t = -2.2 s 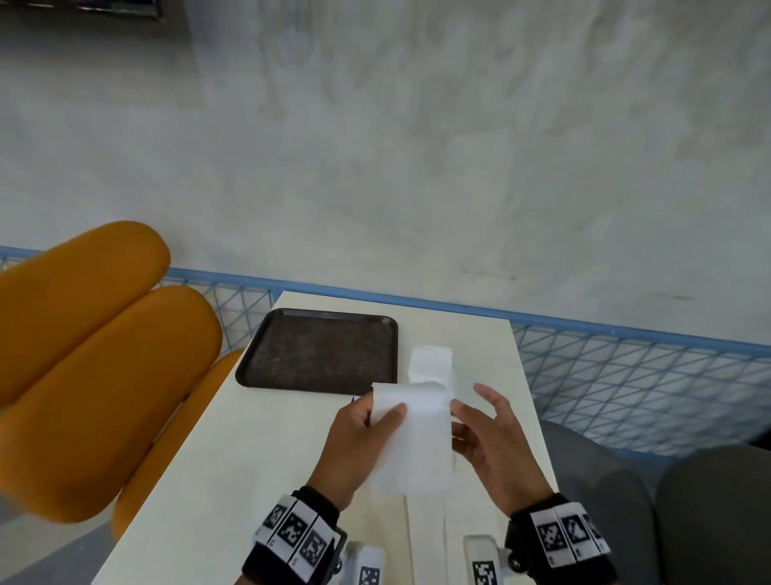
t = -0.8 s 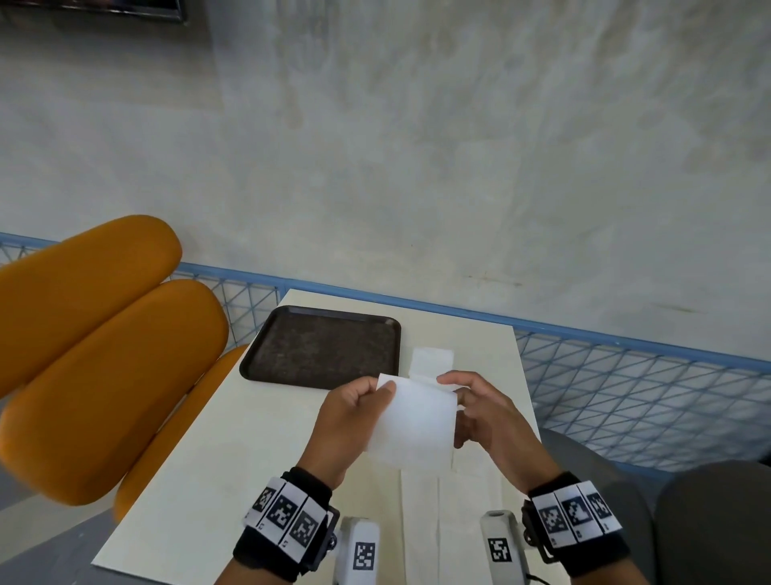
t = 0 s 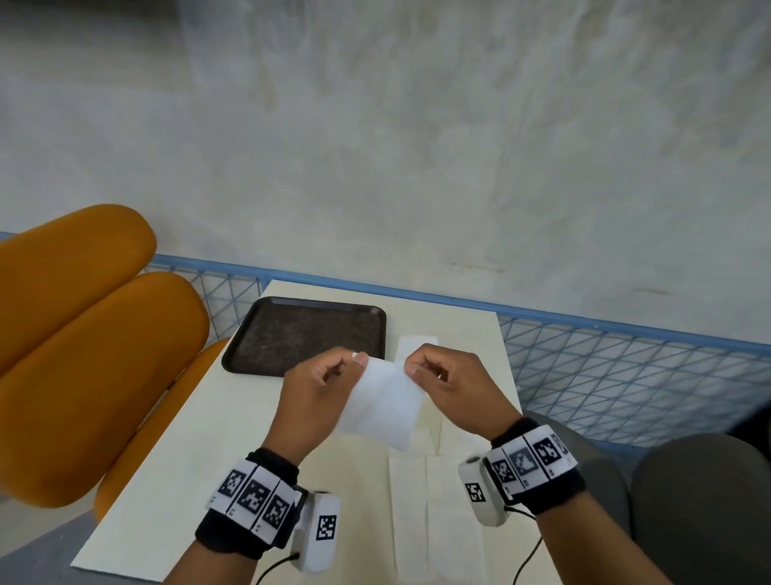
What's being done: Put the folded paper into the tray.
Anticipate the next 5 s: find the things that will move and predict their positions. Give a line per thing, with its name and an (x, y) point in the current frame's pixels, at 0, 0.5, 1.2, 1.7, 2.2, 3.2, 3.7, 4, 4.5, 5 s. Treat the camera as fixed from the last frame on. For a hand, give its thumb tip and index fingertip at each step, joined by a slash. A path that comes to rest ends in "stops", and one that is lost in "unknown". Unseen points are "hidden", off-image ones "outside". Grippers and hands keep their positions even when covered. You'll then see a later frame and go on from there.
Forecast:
white paper napkin: (384, 404) (392, 387) (409, 367) (392, 377) (402, 365) (418, 346) stops
white paper napkin: hidden hidden (469, 418) (469, 418) (469, 418) (469, 418) (468, 413) (467, 410) (466, 404) (440, 379)
left hand: (358, 358)/(360, 379) (365, 350)/(373, 369) (387, 334)/(390, 353) (351, 346)/(355, 352) unknown
right hand: (412, 368)/(412, 381) (417, 359)/(422, 379) (425, 339)/(437, 360) (418, 370)/(419, 377) unknown

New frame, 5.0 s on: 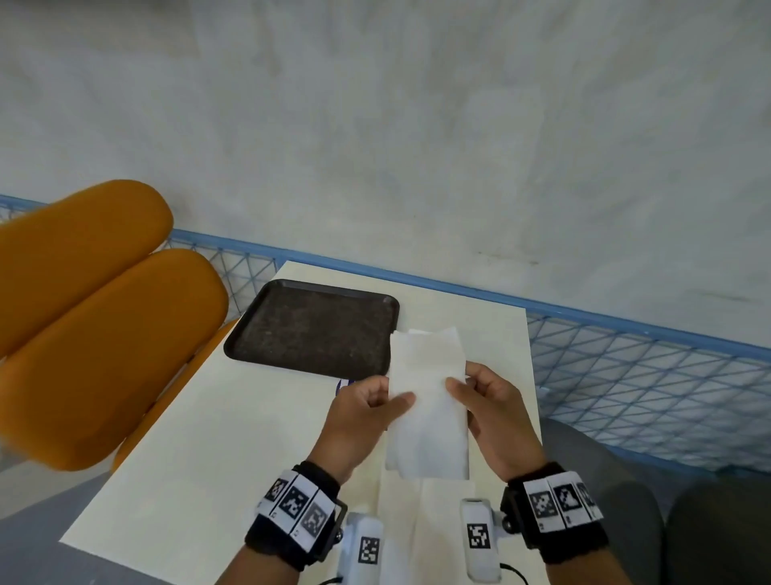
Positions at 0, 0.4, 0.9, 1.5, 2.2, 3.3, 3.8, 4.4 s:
white paper napkin: (428, 404) (418, 394) (407, 366) (418, 382) (417, 400) (394, 371) (391, 376) (409, 392)
left hand: (409, 396)/(406, 402) (394, 379)/(403, 387) (378, 354)/(387, 371) (374, 360)/(392, 360) (375, 356)/(393, 342) (378, 339)/(380, 342) (367, 330)/(363, 360) (380, 347)/(377, 385)
right hand: (448, 382)/(443, 367) (446, 361)/(435, 356) (432, 338)/(421, 335) (448, 367)/(428, 354) (461, 375)/(454, 384) (421, 324)/(418, 355) (426, 324)/(435, 361) (450, 341)/(455, 377)

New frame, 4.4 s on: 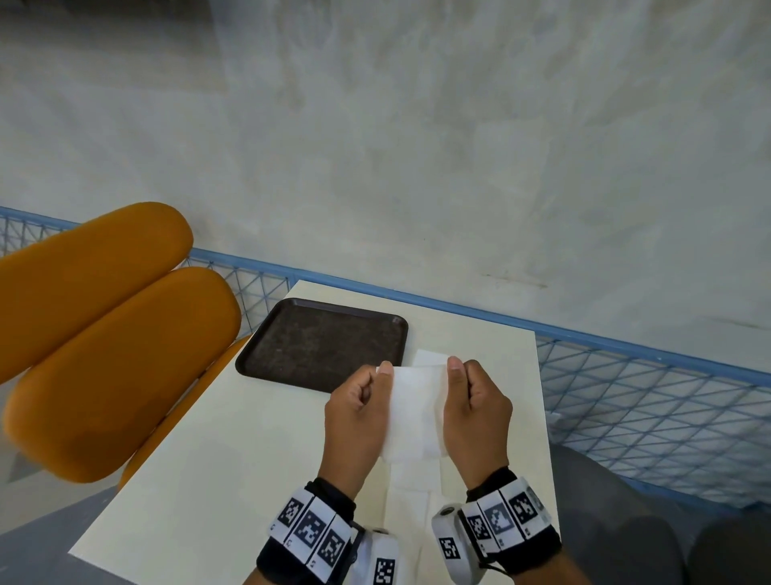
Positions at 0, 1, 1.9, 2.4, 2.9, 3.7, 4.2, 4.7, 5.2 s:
white paper napkin: (416, 413) (396, 394) (447, 355) (432, 361) stops
white paper napkin: (453, 537) (453, 537) (453, 537) (453, 537) (453, 537) (460, 580) (453, 506) (402, 432) (352, 423)
left hand: (388, 367)/(384, 404) (373, 366)/(378, 389) (347, 422)/(350, 425) (324, 471)/(326, 469) (323, 482)/(326, 476) (332, 530)/(332, 530) (360, 479)/(359, 460) (362, 446)/(371, 434) (303, 414)/(306, 423)
right hand: (456, 363)/(461, 399) (420, 397)/(417, 406) (466, 364)/(468, 365) (449, 367)/(452, 369) (437, 366)/(437, 355) (463, 545)/(476, 519) (465, 476)/(462, 476) (409, 389)/(404, 379) (357, 419)/(360, 388)

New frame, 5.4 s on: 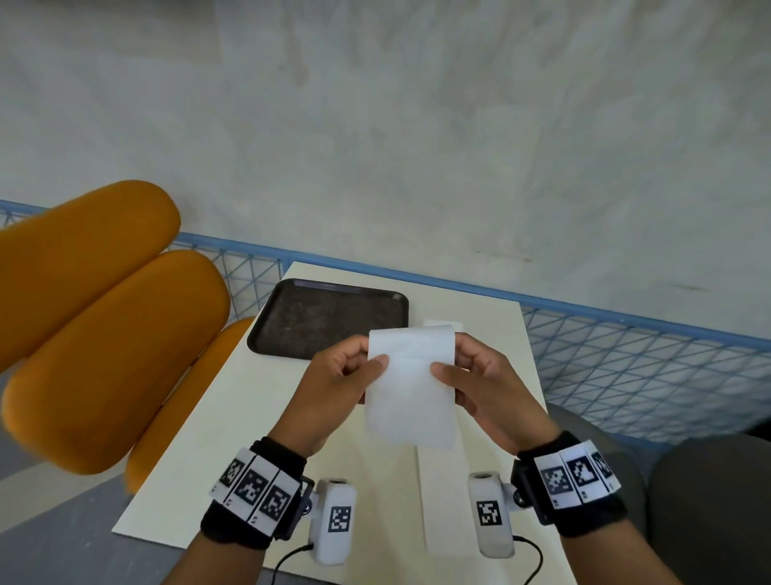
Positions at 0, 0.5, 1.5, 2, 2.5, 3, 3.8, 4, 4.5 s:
white paper napkin: (411, 386) (428, 364) (423, 376) (423, 382) (420, 395) (420, 386) (409, 354) (407, 354) (401, 357)
left hand: (383, 357)/(394, 354) (382, 348)/(405, 344) (393, 324)/(408, 342) (409, 337)/(412, 339) (411, 339)/(413, 363) (412, 334)/(418, 336) (383, 310)/(390, 338) (386, 317)/(395, 333) (378, 315)/(380, 344)
right hand: (437, 365)/(427, 340) (455, 352)/(434, 332) (477, 344)/(450, 326) (438, 343)/(448, 364) (428, 341)/(432, 355) (430, 336)/(438, 353) (446, 320)/(455, 357) (440, 325)/(446, 358) (437, 330)/(436, 354)

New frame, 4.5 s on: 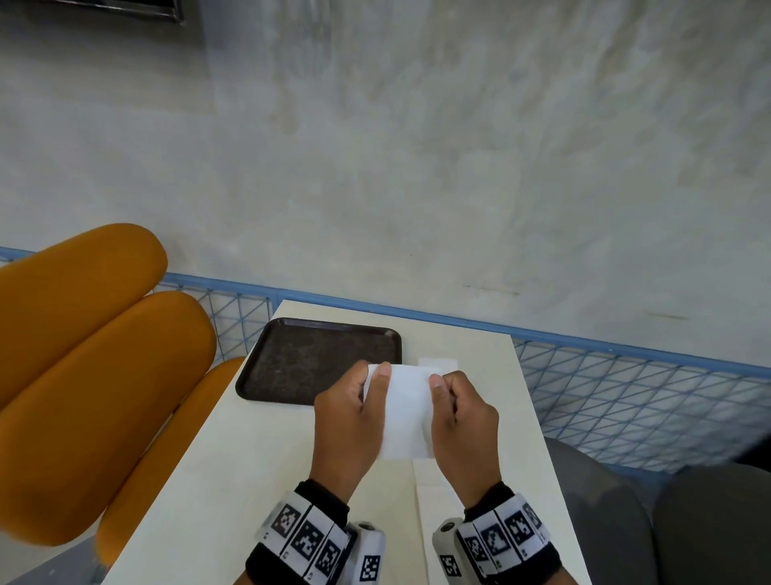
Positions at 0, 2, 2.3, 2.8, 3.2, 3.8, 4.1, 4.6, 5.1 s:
white paper napkin: (406, 411) hidden hidden (437, 371) stops
white paper napkin: (434, 510) (434, 510) (434, 510) (434, 510) (434, 510) (451, 563) (447, 532) (445, 500) (408, 422)

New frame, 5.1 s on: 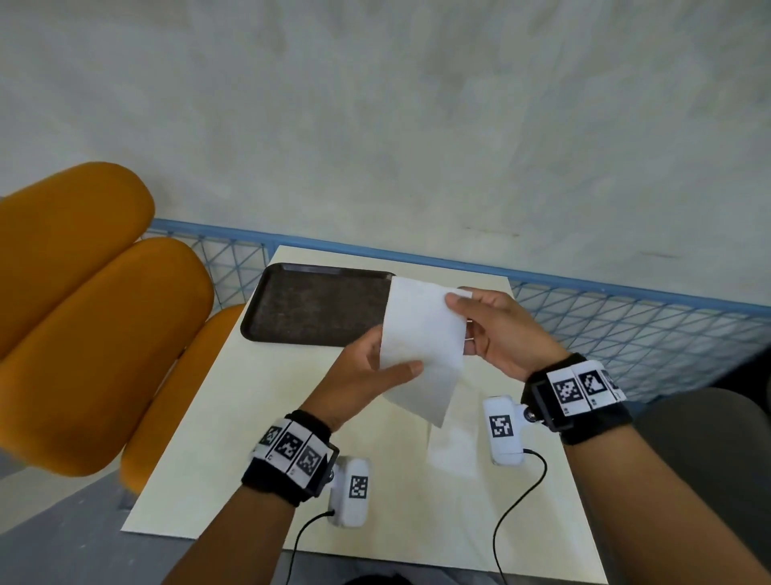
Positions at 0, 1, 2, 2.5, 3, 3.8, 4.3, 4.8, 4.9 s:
white paper napkin: (423, 346) (408, 363) (418, 354) (444, 325) (451, 309) (450, 300) (439, 307) stops
left hand: (420, 362)/(412, 330) (397, 330)/(415, 319) (406, 309)/(397, 335) (420, 289)/(408, 316) (416, 290)/(416, 314) (388, 338)/(391, 343) (360, 400)/(361, 396) stops
right hand: (448, 298)/(430, 302) (423, 321)/(415, 312) (425, 318)/(421, 323) (465, 302)/(467, 311) (464, 294)/(474, 317) (462, 309)/(466, 320) (451, 309)/(450, 314) (457, 309)/(459, 309) (457, 308)/(461, 308)

